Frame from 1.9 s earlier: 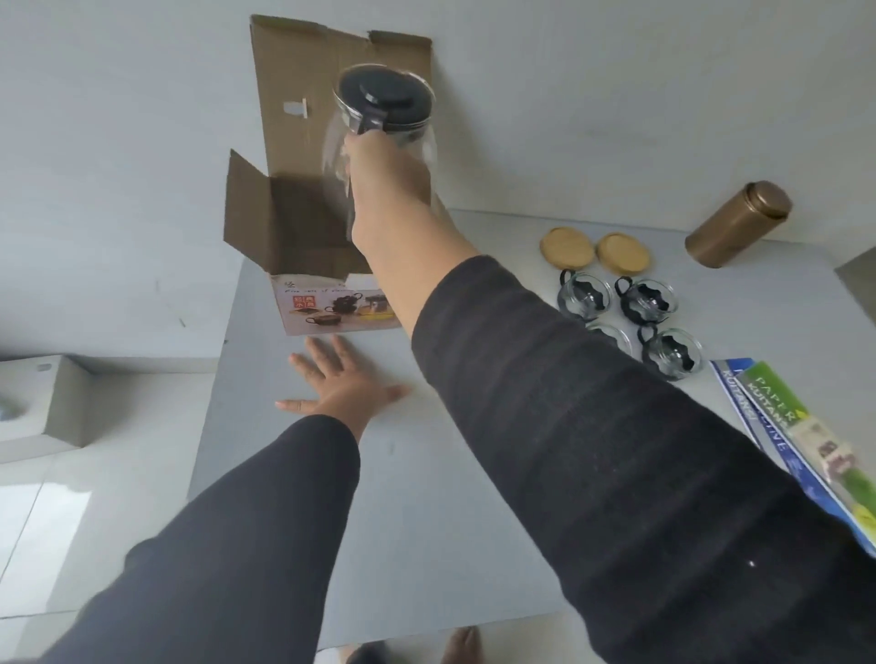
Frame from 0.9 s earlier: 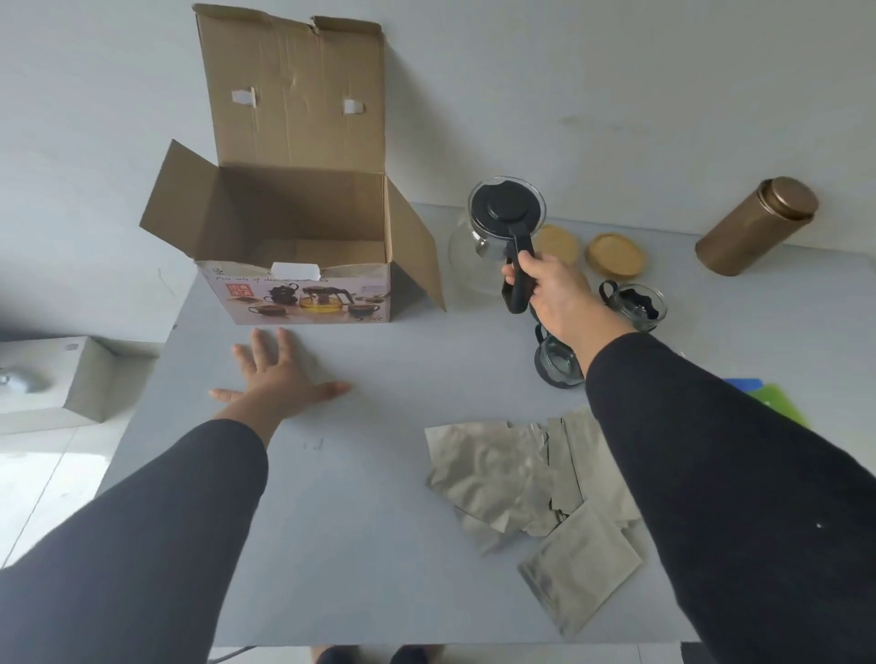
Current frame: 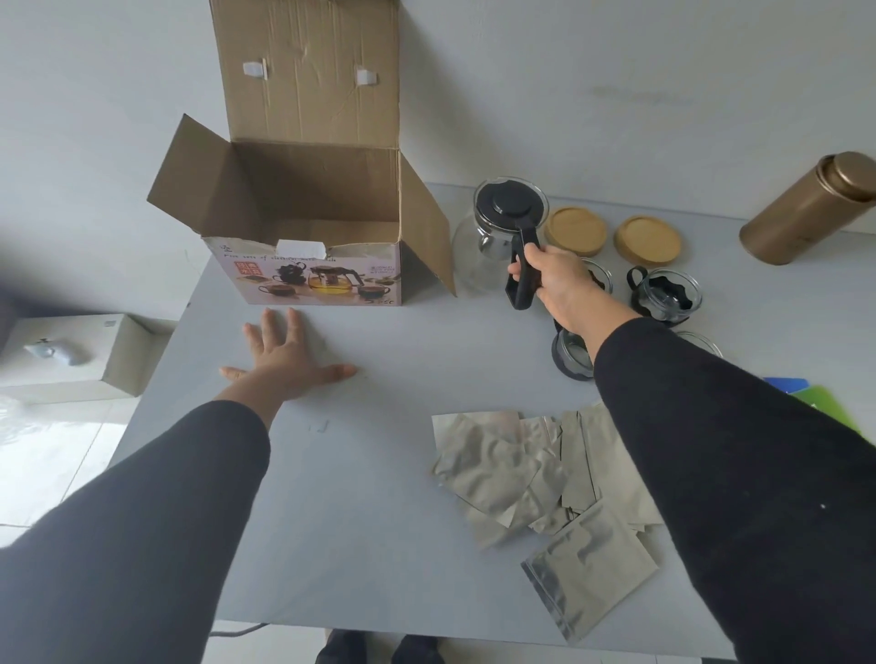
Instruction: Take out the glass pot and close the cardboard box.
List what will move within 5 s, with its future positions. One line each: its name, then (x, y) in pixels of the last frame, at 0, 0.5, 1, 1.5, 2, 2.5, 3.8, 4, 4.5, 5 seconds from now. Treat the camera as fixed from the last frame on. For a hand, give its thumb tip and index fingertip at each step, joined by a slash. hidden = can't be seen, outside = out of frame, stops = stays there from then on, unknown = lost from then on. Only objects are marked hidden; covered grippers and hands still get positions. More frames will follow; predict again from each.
red cardboard box: (312, 226) (312, 226) (308, 232) (288, 231) (314, 245) (293, 237) (293, 224) (297, 220) stops
left hand: (357, 368)/(294, 309) (251, 262)/(207, 278) (144, 221)/(146, 198) (140, 202)/(164, 194) (178, 126)/(178, 127) (63, 9)/(145, 48) (134, 214)/(142, 203) (139, 212)/(142, 194) (146, 192)/(138, 186) (153, 206)/(141, 210)
right hand: (523, 248)/(514, 256) (475, 229)/(465, 259) (367, 232)/(362, 276) (292, 224)/(285, 243) (314, 125)/(337, 141) (294, 34)/(302, 48) (313, 238)/(306, 221) (318, 234)/(313, 219) (325, 235)/(322, 221) (316, 232)/(310, 217)

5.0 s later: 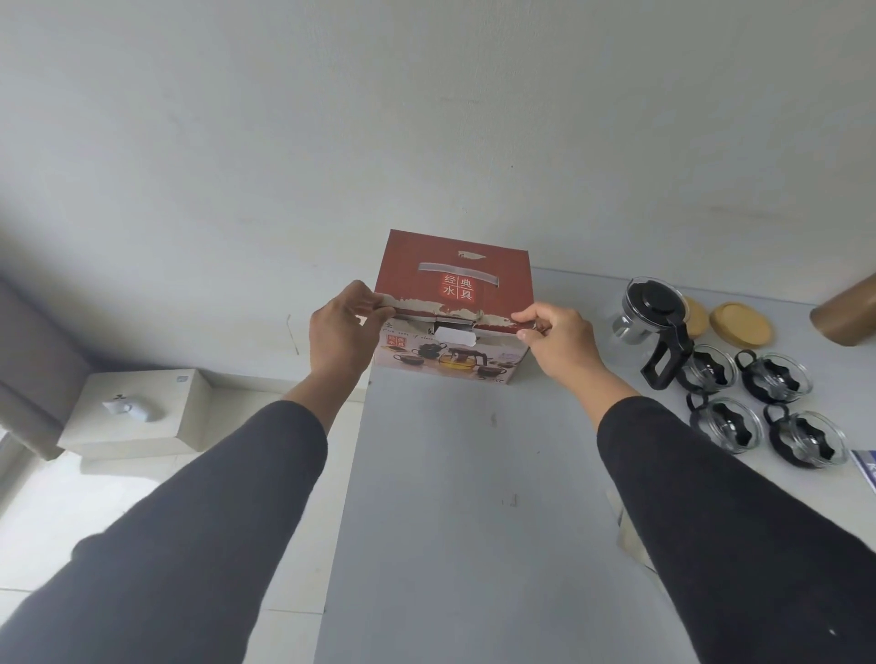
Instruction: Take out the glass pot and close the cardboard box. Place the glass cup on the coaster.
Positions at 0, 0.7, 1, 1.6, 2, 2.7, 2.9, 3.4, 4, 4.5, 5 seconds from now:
red cardboard box: (454, 304) (456, 303) (453, 302) (453, 301) (455, 299) (455, 298) (455, 297) (465, 265) (456, 260) stops
left hand: (387, 308)/(377, 311) (392, 317)/(385, 319) (401, 317)/(400, 312) (396, 345)/(404, 323) (403, 343)/(400, 325) (408, 325)/(413, 318) (410, 317)/(409, 293) (403, 273)/(406, 248) (415, 258)/(402, 222) (584, 302)/(579, 270) (711, 436)/(671, 407)
right hand: (520, 330)/(511, 317) (511, 336)/(514, 328) (471, 354)/(477, 328) (467, 345)/(477, 327) (467, 341)/(484, 328) (473, 334)/(477, 331) (473, 326)/(490, 309) (509, 284)/(515, 260) (509, 276)/(525, 240) (699, 311)/(706, 274) (868, 400)/(866, 374)

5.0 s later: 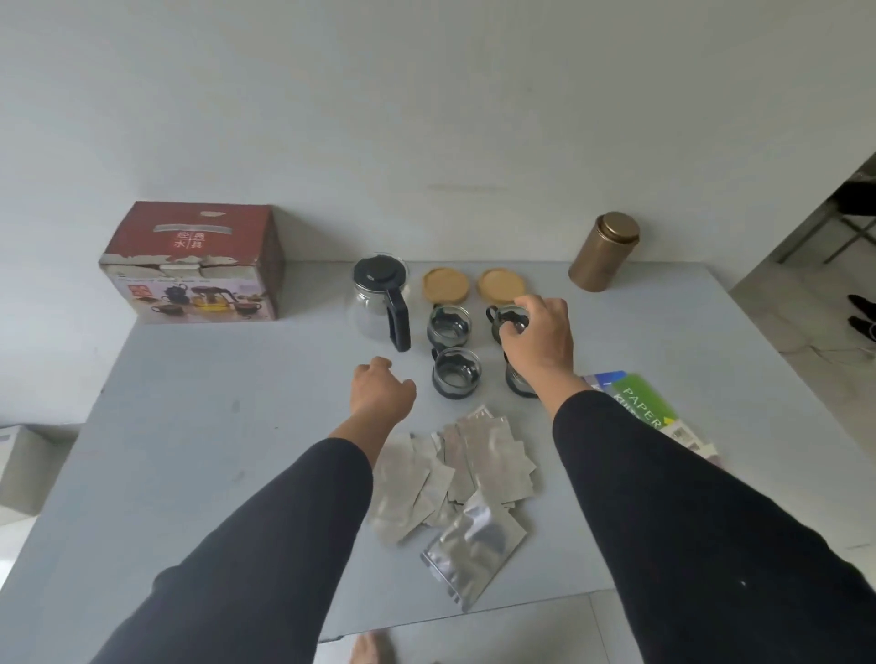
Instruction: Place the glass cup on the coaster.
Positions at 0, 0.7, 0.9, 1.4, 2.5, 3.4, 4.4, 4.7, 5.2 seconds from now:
glass cup with black handle: (508, 323) (508, 323) (508, 323) (508, 323) (508, 323) (507, 317) (498, 275) stops
round wooden coaster: (501, 285) (501, 285) (499, 280) (493, 281) (550, 326) (560, 316) stops
left hand: (404, 378)/(384, 360) (409, 391)/(365, 360) (396, 394)/(360, 357) (395, 395)/(362, 354) (410, 389)/(377, 352) (403, 389)/(375, 351) stops
right hand: (509, 321)/(515, 300) (515, 293)/(524, 277) (497, 290)/(511, 272) (483, 296)/(501, 271) (535, 344)/(554, 310) (498, 328)/(510, 295) (485, 281)/(504, 256) (484, 280)/(511, 244) (523, 338)/(546, 316)

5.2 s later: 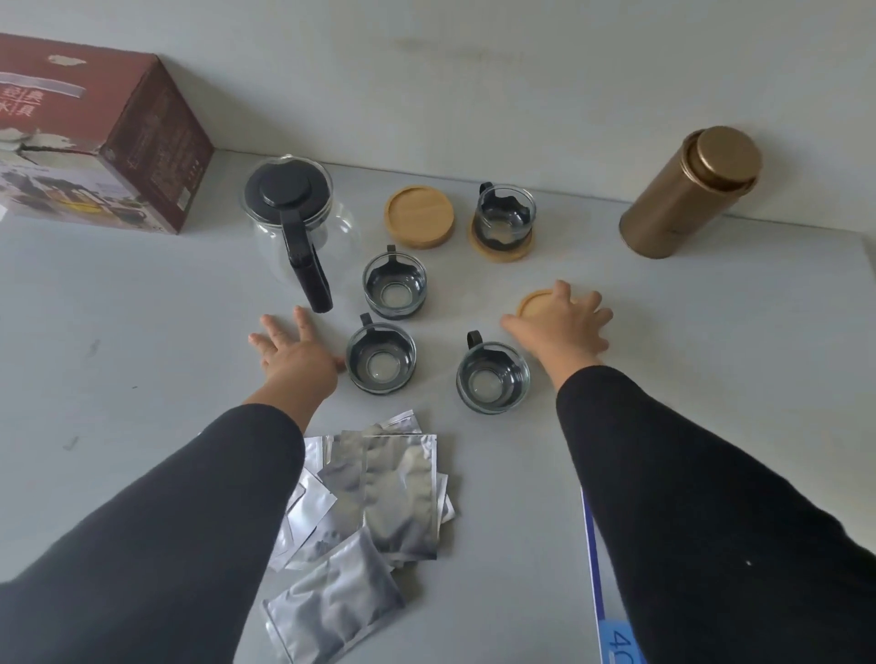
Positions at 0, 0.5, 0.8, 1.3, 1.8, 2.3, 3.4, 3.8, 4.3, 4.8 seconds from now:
glass cup with black handle: (493, 376) (493, 376) (493, 376) (488, 370) (502, 288) (498, 287) (488, 292) stops
glass cup with black handle: (396, 283) (396, 283) (396, 283) (396, 283) (396, 283) (396, 283) (390, 278) (393, 277) (415, 257) (475, 364)
round wooden coaster: (546, 314) (482, 299) (462, 319) stops
left hand: (318, 363)/(294, 301) (335, 358)/(296, 304) (340, 357)/(296, 303) (342, 357)/(299, 307) (338, 354)/(298, 305) (336, 354)/(298, 305) (343, 352)/(295, 307) stops
right hand: (508, 320)/(557, 289) (458, 302)/(511, 262) (487, 314)/(546, 286) (450, 387)/(516, 342) (457, 300)/(529, 260) (458, 296)/(526, 257) (352, 285)/(413, 241) (352, 294)/(409, 247) (374, 272)/(432, 226) (438, 387)/(483, 334)

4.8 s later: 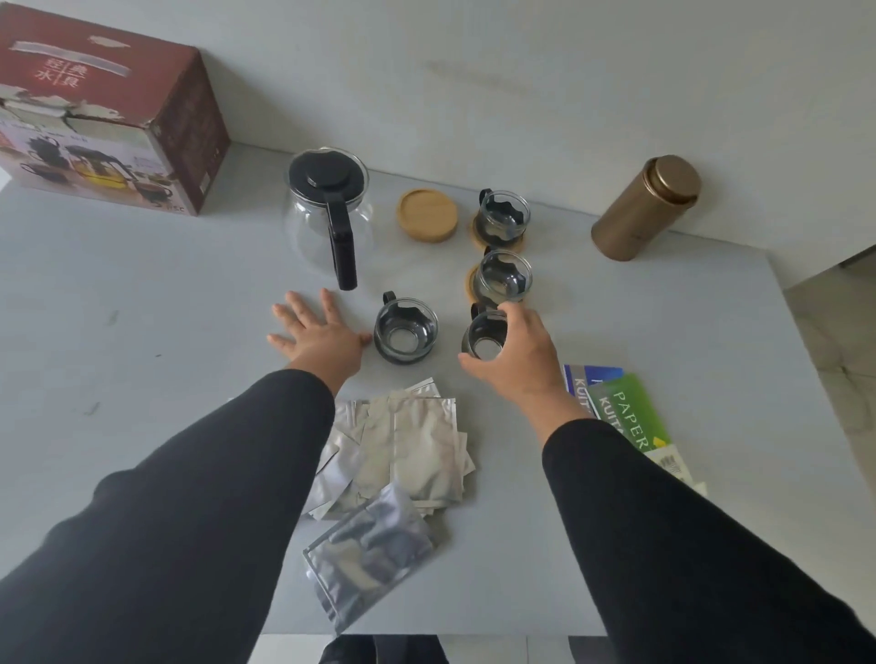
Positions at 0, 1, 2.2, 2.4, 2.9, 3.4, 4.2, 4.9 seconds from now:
glass cup with black handle: (489, 337) (481, 357) (481, 357) (481, 357) (481, 357) (481, 357) (495, 330) (428, 189)
round wooden coaster: (428, 214) (427, 213) (418, 260) (418, 268) (414, 271) stops
right hand: (459, 354)/(497, 309) (410, 234)/(442, 201) (397, 287)/(424, 236) (398, 294)/(423, 242) (397, 297)/(418, 239) (461, 293)/(509, 259) (460, 344)/(520, 306) (402, 206)/(447, 165)

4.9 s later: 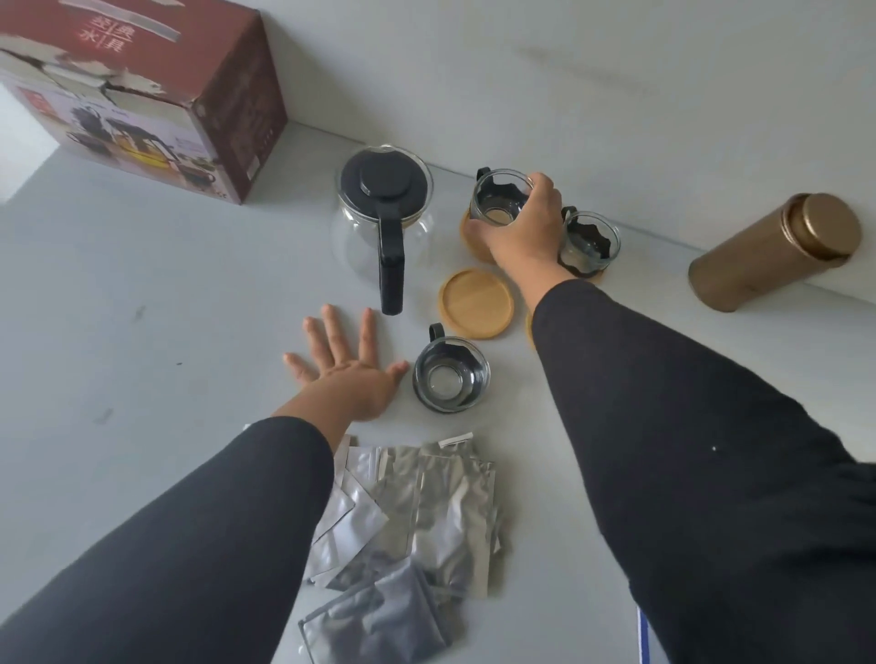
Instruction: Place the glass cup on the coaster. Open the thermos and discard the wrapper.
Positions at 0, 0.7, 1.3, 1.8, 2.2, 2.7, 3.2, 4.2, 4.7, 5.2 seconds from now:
glass cup with black handle: (450, 374) (450, 374) (444, 371) (479, 310) (479, 284) (477, 286) stops
bronze thermos lid: (825, 226) (825, 226) (825, 226) (825, 226) (825, 226) (825, 226) (825, 226) (831, 224) (821, 222) outside
left hand: (406, 358)/(370, 312) (405, 358)/(368, 311) (404, 362)/(368, 313) (403, 362)/(369, 313) (401, 359)/(367, 312) (400, 360)/(366, 311) (372, 358)/(361, 341) (788, 303)/(747, 222) (809, 290)/(759, 229) (740, 299)/(709, 253)
right hand: (467, 220)/(528, 175) (477, 213)/(543, 165) (406, 395)/(477, 328) (457, 341)/(502, 274) (461, 310)/(496, 245) (458, 314)/(494, 243) (532, 331)/(594, 251) (821, 230)/(862, 197) (809, 222)/(840, 205) (865, 272)/outside

